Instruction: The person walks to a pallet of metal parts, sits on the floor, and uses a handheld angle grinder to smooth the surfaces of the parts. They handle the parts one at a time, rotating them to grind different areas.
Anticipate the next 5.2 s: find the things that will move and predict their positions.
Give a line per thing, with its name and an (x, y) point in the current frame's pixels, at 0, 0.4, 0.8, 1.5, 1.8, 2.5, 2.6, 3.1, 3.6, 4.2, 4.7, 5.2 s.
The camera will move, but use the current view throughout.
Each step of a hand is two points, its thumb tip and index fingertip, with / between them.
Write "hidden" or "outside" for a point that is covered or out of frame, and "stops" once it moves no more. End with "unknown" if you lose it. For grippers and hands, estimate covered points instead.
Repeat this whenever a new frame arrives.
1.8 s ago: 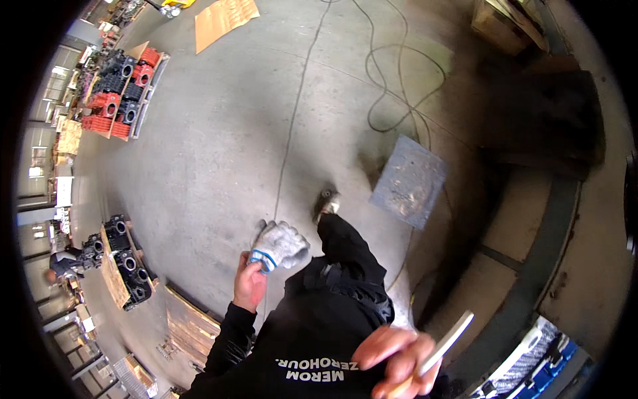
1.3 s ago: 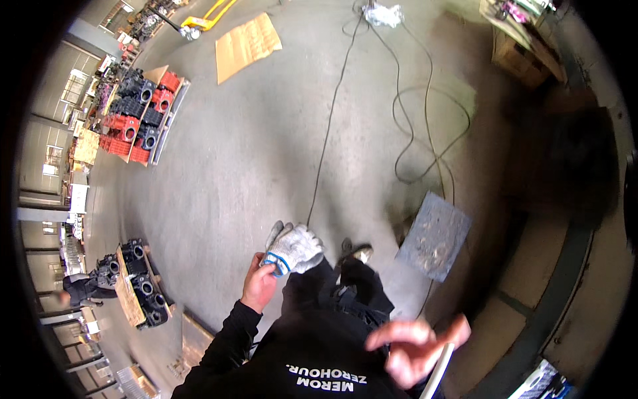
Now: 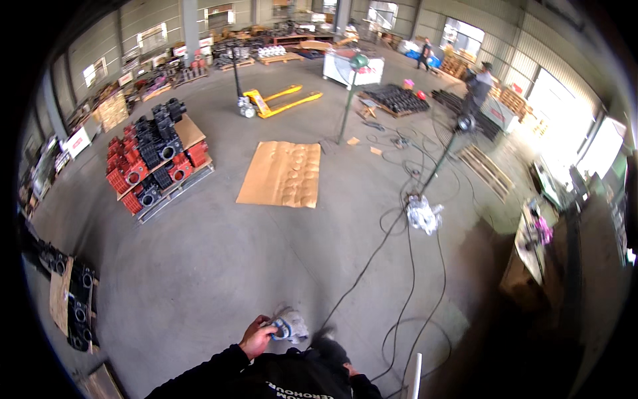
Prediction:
pair of grey work gloves with blue cuffs: (289, 325) (307, 281) (312, 232) (256, 181) (243, 158) (233, 128) (232, 122) (241, 116) (256, 98) (276, 79) (291, 79) (311, 74)
small yellow lighter: hidden hidden hidden hidden hidden (295, 147) (282, 107) (263, 57) (276, 48) (297, 59) hidden hidden
left hand: (275, 328)/(272, 320) (295, 290)/(290, 280) (302, 236)/(299, 231) (250, 187)/(245, 185) (237, 166)/(234, 163) (226, 131)/(224, 130) (226, 123)/(225, 122) (233, 118)/(233, 116) (250, 99)/(249, 99) (270, 79)/(271, 78) (287, 78)/(287, 77) (308, 74)/(308, 74)
right hand: (337, 369)/(337, 369) (338, 331)/(339, 332) (308, 269)/(309, 271) (287, 215)/(288, 218) (305, 198)/(305, 202) (295, 145)/(295, 145) (286, 102)/(285, 106) (260, 56)/(264, 60) (273, 47)/(277, 50) (296, 59)/(298, 59) (301, 105)/(302, 106) (321, 111)/(322, 114)

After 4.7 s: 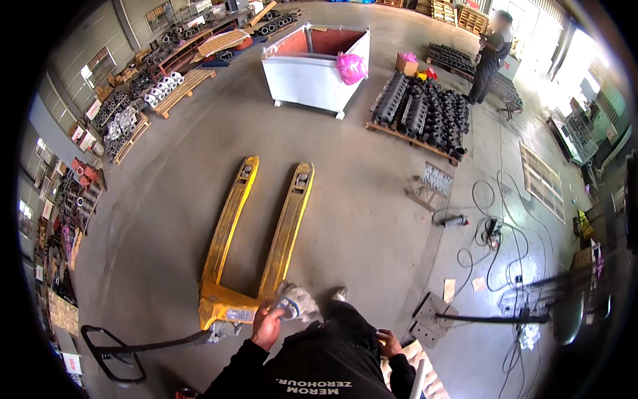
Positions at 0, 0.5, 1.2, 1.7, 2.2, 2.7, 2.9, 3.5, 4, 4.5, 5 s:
pair of grey work gloves with blue cuffs: (296, 302) (323, 212) (382, 121) (398, 100) (423, 85) (438, 82) (441, 87) (464, 115) (456, 121) (450, 138) (453, 137)
left hand: (281, 310)/(276, 300) (316, 222)/(309, 214) (372, 121)/(370, 119) (389, 98)/(387, 95) (418, 84)/(416, 82) (433, 81)/(431, 79) (438, 86)/(435, 84) (462, 114)/(458, 111) (456, 122)/(452, 120) (450, 140)/(447, 138) (450, 138)/(449, 135)
right hand: (374, 341)/(373, 335) (393, 287)/(393, 285) (396, 235)/(394, 230) (416, 185)/(415, 186) (432, 132)/(430, 137) (444, 139)/(451, 142) (459, 149)/(457, 150) (436, 168)/(435, 178) (455, 160)/(449, 165) (446, 162)/(443, 163) (458, 145)/(457, 143)

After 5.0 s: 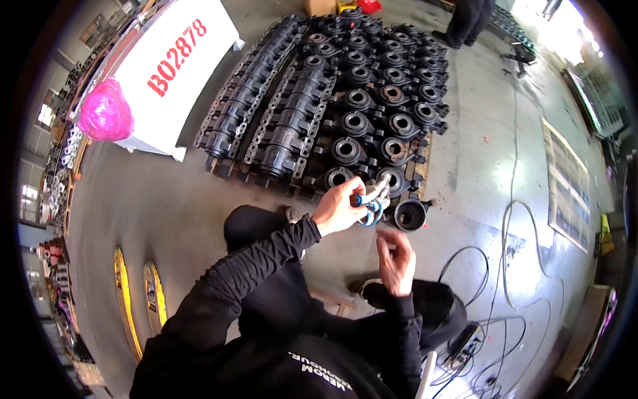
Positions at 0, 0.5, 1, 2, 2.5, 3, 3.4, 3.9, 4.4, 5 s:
pair of grey work gloves with blue cuffs: (375, 200) (370, 224) (373, 223) (363, 230) (379, 222) (384, 218) (361, 220) (358, 225) (383, 227) (367, 217)
left hand: (362, 208)/(358, 197) (359, 234)/(351, 217) (364, 240)/(352, 210) (362, 222)/(357, 209) (360, 252)/(372, 232) (382, 214)/(393, 206) (352, 208)/(357, 204) (370, 220)/(375, 226) (398, 220)/(406, 218) (381, 214)/(384, 200)
right hand: (380, 240)/(381, 233) (379, 242)/(393, 227) (379, 248)/(380, 235) (356, 238)/(367, 235) (388, 235)/(394, 236) (372, 236)/(382, 239) (346, 246)/(354, 245) (360, 239)/(374, 231) (372, 236)/(394, 234) (361, 243)/(368, 240)

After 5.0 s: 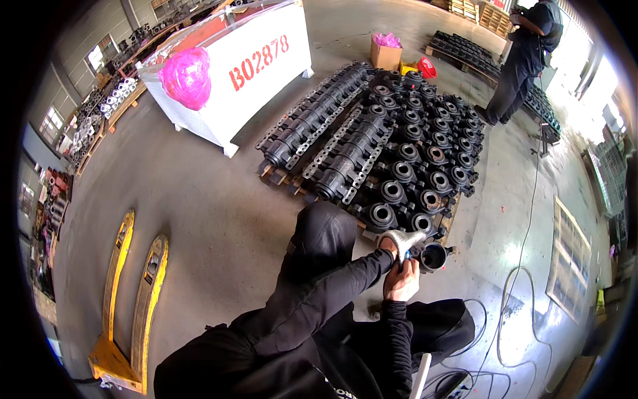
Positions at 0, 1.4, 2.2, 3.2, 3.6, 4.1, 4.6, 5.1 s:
pair of grey work gloves with blue cuffs: (404, 245) (413, 240) (411, 238) (393, 258) (384, 259) (384, 260) (387, 265) (406, 267)
left hand: (413, 247)/(417, 237) (432, 245)/(430, 243) (428, 228)/(424, 231) (400, 263)/(398, 257) (387, 276)/(383, 268) (388, 271)/(384, 263) (390, 279)/(389, 269) (403, 271)/(404, 261)
right hand: (398, 264)/(404, 263) (403, 270)/(403, 274) (399, 269)/(399, 272) (395, 259)/(406, 261) (390, 269)/(398, 266) (390, 272)/(398, 267) (391, 275)/(399, 272) (393, 275)/(399, 278)

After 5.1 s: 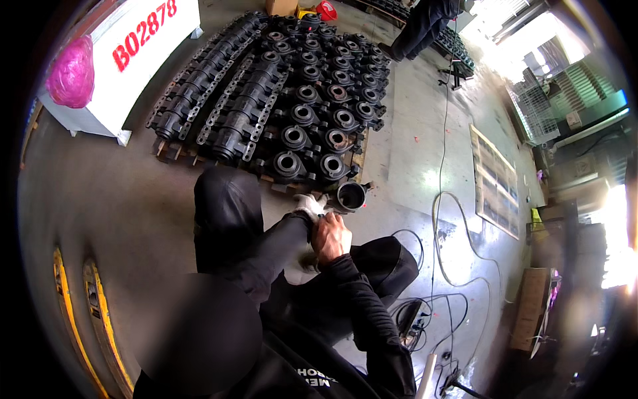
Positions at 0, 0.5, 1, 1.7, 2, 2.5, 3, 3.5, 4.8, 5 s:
pair of grey work gloves with blue cuffs: (316, 211) (310, 221) (333, 194) (329, 198) (327, 197) (310, 199) (303, 181) (320, 187) (330, 192) (331, 190)
left hand: (314, 216)/(312, 204) (315, 199)/(309, 184) (323, 185)/(323, 182) (326, 205)/(322, 201) (316, 198)/(315, 197) (302, 181)/(305, 190) (304, 164)/(306, 174) (322, 166)/(327, 177) (325, 170)/(334, 178) (326, 166)/(334, 177)
right hand: (305, 225)/(312, 226) (307, 226)/(314, 229) (336, 210)/(334, 204) (333, 211)/(345, 205) (334, 207)/(344, 205) (332, 201)/(324, 194) (288, 248)/(295, 237) (307, 288)/(308, 278) (355, 304)/(359, 301) (353, 299)/(356, 299)

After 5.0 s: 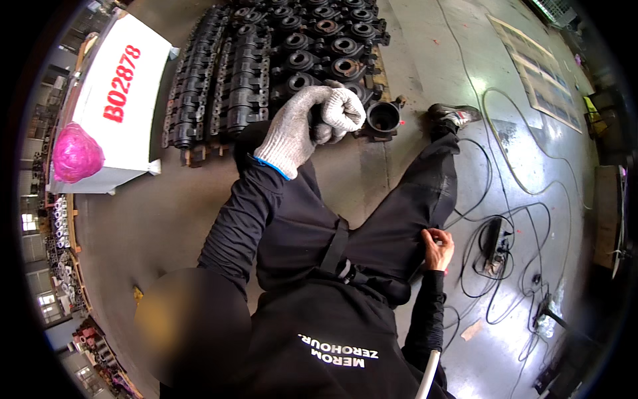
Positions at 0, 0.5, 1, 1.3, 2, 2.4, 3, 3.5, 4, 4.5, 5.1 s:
pair of grey work gloves with blue cuffs: (340, 113) (363, 127) (372, 129) (359, 123) (366, 139) (362, 142) (370, 138) hidden hidden hidden hidden
left hand: (322, 90)/(337, 97) (357, 103)/(367, 118) (386, 147)/(385, 145) (372, 146)/(356, 156) (378, 156)/(369, 169) (382, 157)/(375, 173) (379, 157)/(377, 175) (390, 156)/(379, 174) (366, 139)/(371, 159) (372, 140)/(373, 157) (380, 145)/(385, 134)
right hand: (426, 233)/(430, 232) (404, 178)/(395, 159) (377, 129)/(374, 123) (365, 134)/(351, 124) (364, 139)/(352, 131) (369, 129)/(356, 124) (364, 133)/(364, 118) (395, 120)/(367, 102) (365, 141)/(360, 133) (368, 131)/(367, 117) (388, 121)/(376, 111)

